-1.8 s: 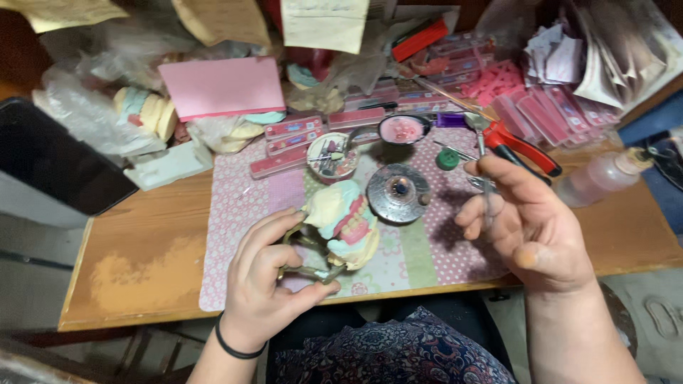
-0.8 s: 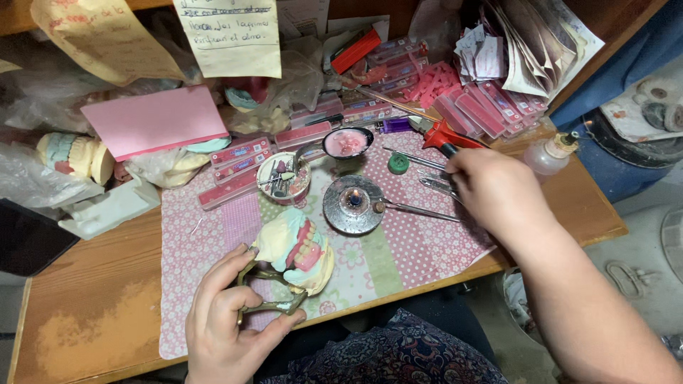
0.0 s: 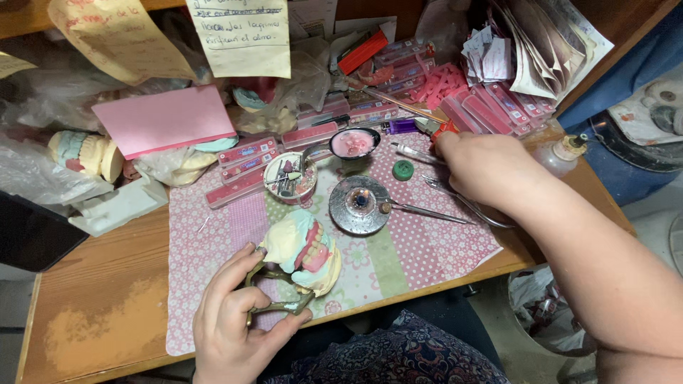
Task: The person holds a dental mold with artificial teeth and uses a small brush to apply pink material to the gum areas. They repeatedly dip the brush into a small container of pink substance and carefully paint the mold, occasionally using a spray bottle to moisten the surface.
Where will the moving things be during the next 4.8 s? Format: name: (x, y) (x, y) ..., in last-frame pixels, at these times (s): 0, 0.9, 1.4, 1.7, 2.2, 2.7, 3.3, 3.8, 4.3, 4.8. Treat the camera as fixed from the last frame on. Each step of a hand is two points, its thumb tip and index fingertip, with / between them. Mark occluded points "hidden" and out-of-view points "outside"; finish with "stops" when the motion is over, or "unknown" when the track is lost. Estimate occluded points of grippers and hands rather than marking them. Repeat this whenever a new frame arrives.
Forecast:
dental mold with teeth on metal articulator: (298, 256) (303, 261) (306, 263) (305, 263) (300, 259) (294, 257) (294, 254) (293, 254) (293, 253) (271, 247)
long metal spatula with spoon tip: (433, 159) (407, 254) (401, 273) (393, 278) (385, 285) (394, 273) (429, 148) (425, 86) (429, 88) (429, 147)
left hand: (307, 311)/(263, 306) (310, 312)/(273, 307) (306, 311)/(278, 308) (306, 312)/(277, 309) (308, 308)/(277, 305) (307, 305)/(270, 304) (305, 304)/(261, 301) (304, 306)/(260, 300) (304, 305)/(260, 299) (291, 304)/(236, 292)
right hand: (464, 171)/(458, 157) (386, 256)/(405, 245) (375, 268)/(388, 268) (366, 268)/(379, 273) (355, 264)/(366, 268) (356, 254)/(369, 256) (397, 142)/(409, 136) (380, 106)/(401, 108) (394, 108)/(410, 107) (452, 163)/(446, 148)

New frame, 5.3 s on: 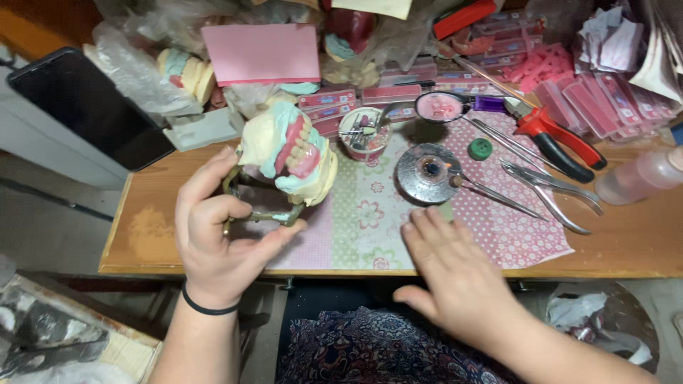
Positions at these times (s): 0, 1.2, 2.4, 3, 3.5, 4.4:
dental mold with teeth on metal articulator: (284, 160) (292, 187) (333, 208) (336, 208) (339, 205) (373, 200)
slim metal wax carver: (502, 198) (502, 198) (502, 198) (502, 198) (502, 198) (506, 159)
left hand: (299, 229)/(242, 208) (276, 260)/(226, 222) (337, 238)/(317, 170) (337, 237)/(319, 171) (344, 240)/(322, 169) (376, 241)/(345, 159)
right hand: (395, 297)/(408, 226) (325, 245)/(333, 160) (337, 248)/(350, 166) (338, 248)/(351, 168) (345, 243)/(358, 158) (492, 189)/(516, 141)

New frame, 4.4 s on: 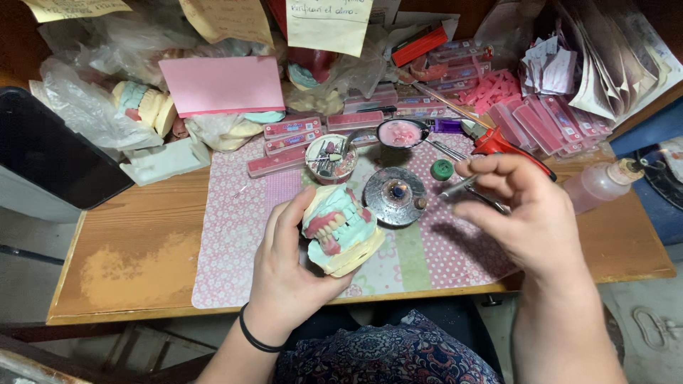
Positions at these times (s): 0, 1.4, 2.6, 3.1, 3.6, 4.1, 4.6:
dental mold with teeth on metal articulator: (341, 229) (345, 240) (347, 252) (345, 251) (346, 252) (346, 251) (348, 246)
slim metal wax carver: (465, 183) (467, 149) (402, 251) (391, 276) (378, 282) (365, 278) (460, 155)
left hand: (347, 270)/(311, 191) (354, 281)/(311, 204) (365, 284)/(318, 214) (371, 296)/(317, 213) (367, 291)/(319, 213) (370, 291)/(321, 212) (358, 273)/(318, 209)
right hand: (455, 212)/(473, 166) (483, 142)/(460, 141) (456, 252)/(433, 243) (444, 285)/(426, 267) (439, 287)/(421, 272) (432, 277)/(418, 265) (487, 146)/(479, 142)

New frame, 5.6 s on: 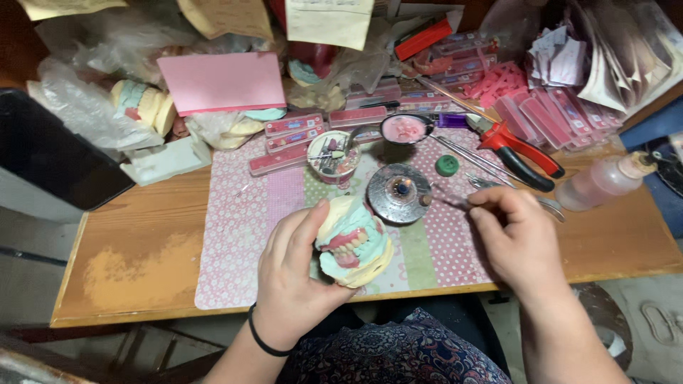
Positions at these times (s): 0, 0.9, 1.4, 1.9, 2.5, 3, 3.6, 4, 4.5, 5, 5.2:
slim metal wax carver: (465, 203) (440, 210) stops
long metal spatula with spoon tip: (477, 159) (475, 157) (523, 226) (480, 278) (469, 287) (461, 284) (465, 269) (465, 269) (467, 267) (471, 252) (470, 244)
left hand: (359, 272)/(322, 206) (372, 278)/(331, 210) (362, 268)/(326, 207) (360, 263)/(323, 205) (356, 262)/(322, 205) (359, 258)/(320, 204) (360, 258)/(321, 205) (354, 259)/(320, 205) (361, 259)/(320, 206) (363, 261)/(322, 207) (367, 262)/(325, 208)
right hand: (477, 212)/(473, 200) (496, 180)/(497, 156) (454, 238)/(455, 227) (411, 258)/(431, 254) (400, 258)/(419, 260) (395, 259)/(414, 258) (405, 254)/(422, 250) (402, 254)/(418, 250) (401, 253)/(417, 247) (402, 246)/(418, 242) (403, 244)/(417, 239)

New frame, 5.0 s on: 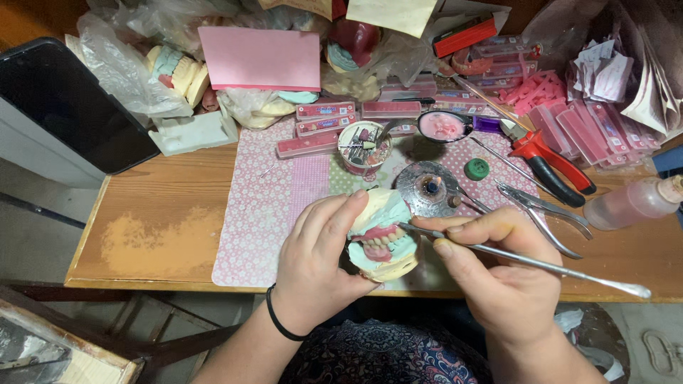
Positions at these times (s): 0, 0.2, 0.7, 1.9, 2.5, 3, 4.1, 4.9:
dental mold with teeth on metal articulator: (381, 236) (383, 236) (380, 242) (369, 245) (368, 245) (366, 245) (375, 244) (375, 243)
long metal spatula with spoon tip: (523, 258) (523, 249) (526, 243) (501, 253) (498, 250) (484, 242) (536, 79) (498, 310)
left hand: (392, 256)/(360, 197) (396, 258)/(364, 198) (372, 283)/(380, 197) (352, 285)/(380, 200) (350, 283)/(380, 201) (353, 283)/(379, 202) (367, 290)/(373, 204) (368, 288)/(374, 203)
right hand: (441, 245)/(458, 242) (442, 243)/(458, 239) (453, 241)/(472, 236) (432, 250)/(448, 245) (421, 248)/(435, 244) (419, 245)/(431, 240) (473, 110)/(489, 109) (422, 277)/(445, 281)

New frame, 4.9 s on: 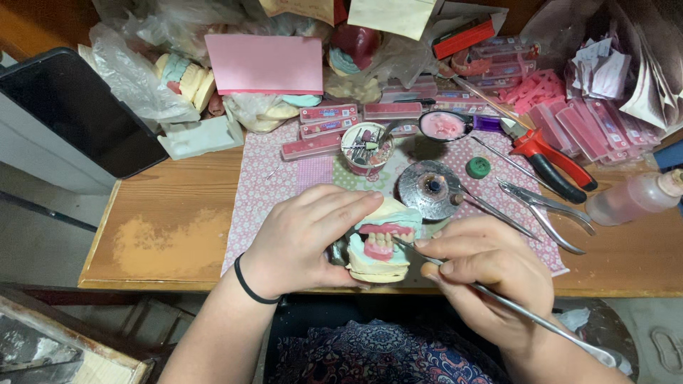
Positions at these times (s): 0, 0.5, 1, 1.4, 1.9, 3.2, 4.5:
dental mold with teeth on metal articulator: (380, 240) (380, 240) (381, 240) (381, 241) (383, 239) (380, 240) (362, 244)
long metal spatula with spoon tip: (502, 301) (505, 297) (497, 303) (512, 291) (539, 106) (519, 56) (514, 165)
left hand: (374, 284)/(378, 200) (374, 281)/(380, 199) (375, 281)/(379, 199) (374, 280)/(378, 200) (372, 288)/(380, 201) (373, 289)/(377, 203) (372, 279)/(354, 195)
right hand: (427, 271)/(449, 274) (431, 266)/(449, 269) (436, 276)/(441, 278) (444, 262)/(458, 268) (491, 112)/(507, 103) (475, 84)/(493, 81) (543, 185)/(521, 161)

